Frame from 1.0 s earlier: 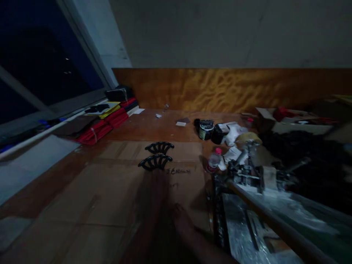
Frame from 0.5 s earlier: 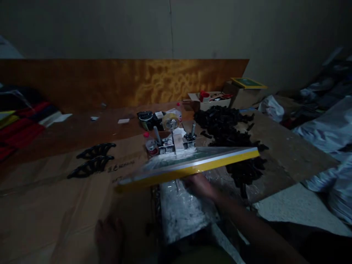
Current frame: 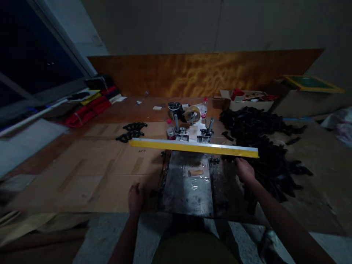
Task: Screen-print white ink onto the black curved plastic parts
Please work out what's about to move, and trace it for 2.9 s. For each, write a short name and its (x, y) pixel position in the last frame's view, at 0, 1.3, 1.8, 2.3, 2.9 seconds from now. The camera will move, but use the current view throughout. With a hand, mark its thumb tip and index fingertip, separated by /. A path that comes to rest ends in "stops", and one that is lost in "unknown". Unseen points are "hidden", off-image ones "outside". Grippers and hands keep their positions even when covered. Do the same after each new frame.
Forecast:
aluminium printing screen with green mesh: (193, 147) (193, 147) (197, 155) (194, 169) (191, 184)
small wooden squeegee: (193, 134) (193, 134) (193, 134) (192, 144) (185, 166)
black curved plastic part: (237, 161) (193, 167) hidden hidden hidden
right hand: (237, 166)/(235, 163) (199, 170)/(193, 168) (189, 174)/(187, 165) (195, 148)/(192, 144) (194, 170)/(189, 169)

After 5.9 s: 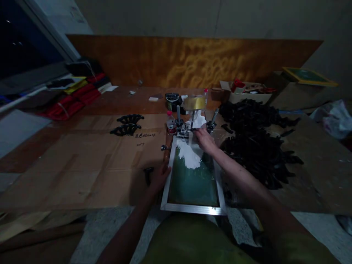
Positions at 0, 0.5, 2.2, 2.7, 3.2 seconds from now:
aluminium printing screen with green mesh: (193, 173) (193, 175) (211, 135) (211, 135) (198, 171)
small wooden squeegee: (195, 136) (193, 160) (195, 130) stops
black curved plastic part: hidden hidden (230, 154) (196, 159) hidden
left hand: (171, 168)/(171, 161) (171, 167)/(171, 162) (143, 181)/(142, 180) (148, 155)/(148, 162) (164, 156)/(169, 156)
right hand: (198, 140)/(194, 132) (200, 163)/(196, 164) (232, 157)/(229, 157) (203, 161)/(197, 159) (219, 146)/(215, 142)

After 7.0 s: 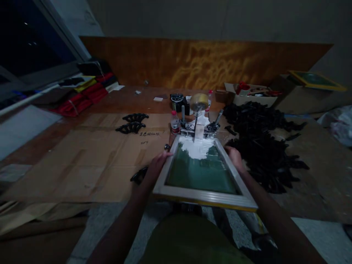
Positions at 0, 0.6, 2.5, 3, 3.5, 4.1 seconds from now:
aluminium printing screen with green mesh: (201, 170) (195, 173) (208, 136) (208, 136) (201, 171) (196, 174)
small wooden squeegee: (199, 132) (196, 161) (202, 128) (202, 128) (202, 128) (196, 159)
black curved plastic part: hidden hidden (243, 164) (196, 158) hidden hidden
left hand: (167, 152)/(172, 156) (173, 168)/(172, 163) unknown
right hand: (221, 152)/(219, 147) (204, 162)/(199, 162) (245, 169)/(241, 166) (198, 162)/(192, 159) (226, 145)/(222, 141) (203, 163)/(198, 162)

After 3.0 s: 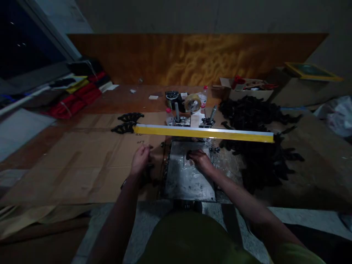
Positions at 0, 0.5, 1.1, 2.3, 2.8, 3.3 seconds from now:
aluminium printing screen with green mesh: (200, 133) (194, 168) (192, 171) (206, 126) stops
small wooden squeegee: (195, 122) (195, 122) (190, 157) (194, 121) stops
left hand: (149, 146)/(151, 150) (160, 152)/(167, 154) (169, 166)/(169, 162) (159, 136)/(165, 137) unknown
right hand: (194, 159)/(188, 157) (221, 141)/(217, 137) (199, 159)/(194, 159) (203, 159)/(200, 155) (150, 179)/(148, 176) (143, 182)/(144, 176)

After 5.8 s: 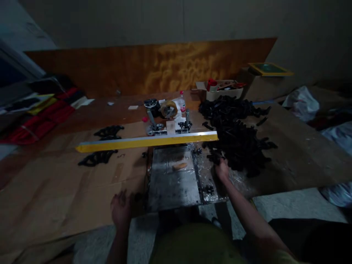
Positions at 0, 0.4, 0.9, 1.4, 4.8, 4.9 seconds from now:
aluminium printing screen with green mesh: (157, 141) (157, 141) (162, 140) hidden (174, 166) (173, 178)
black curved plastic part: (217, 159) (174, 161) (166, 165) hidden hidden (111, 194)
left hand: (130, 194)/(124, 192) (127, 185)/(126, 181) (119, 146)/(128, 145) unknown
right hand: (218, 166)/(218, 160) (181, 163)/(177, 161) (169, 171)/(166, 160) (192, 141)/(190, 135) unknown

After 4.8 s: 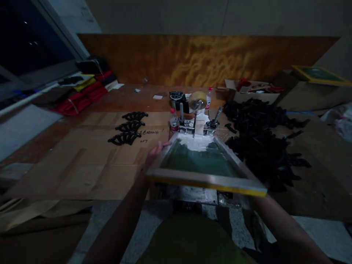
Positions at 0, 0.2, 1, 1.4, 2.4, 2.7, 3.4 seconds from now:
aluminium printing screen with green mesh: (201, 161) (197, 172) (195, 173) (197, 171) (216, 136) (216, 136) (199, 169)
small wooden squeegee: (199, 128) (199, 128) (190, 157) (194, 134) (194, 125) stops
black curved plastic part: hidden hidden hidden hidden (132, 177) (139, 176) (138, 175)
left hand: (163, 147)/(171, 150) (169, 161)/(171, 156) (172, 165)/(172, 160) (167, 157)/(170, 155) (139, 177)/(141, 179) (144, 177)/(141, 183) (165, 151)/(171, 152)

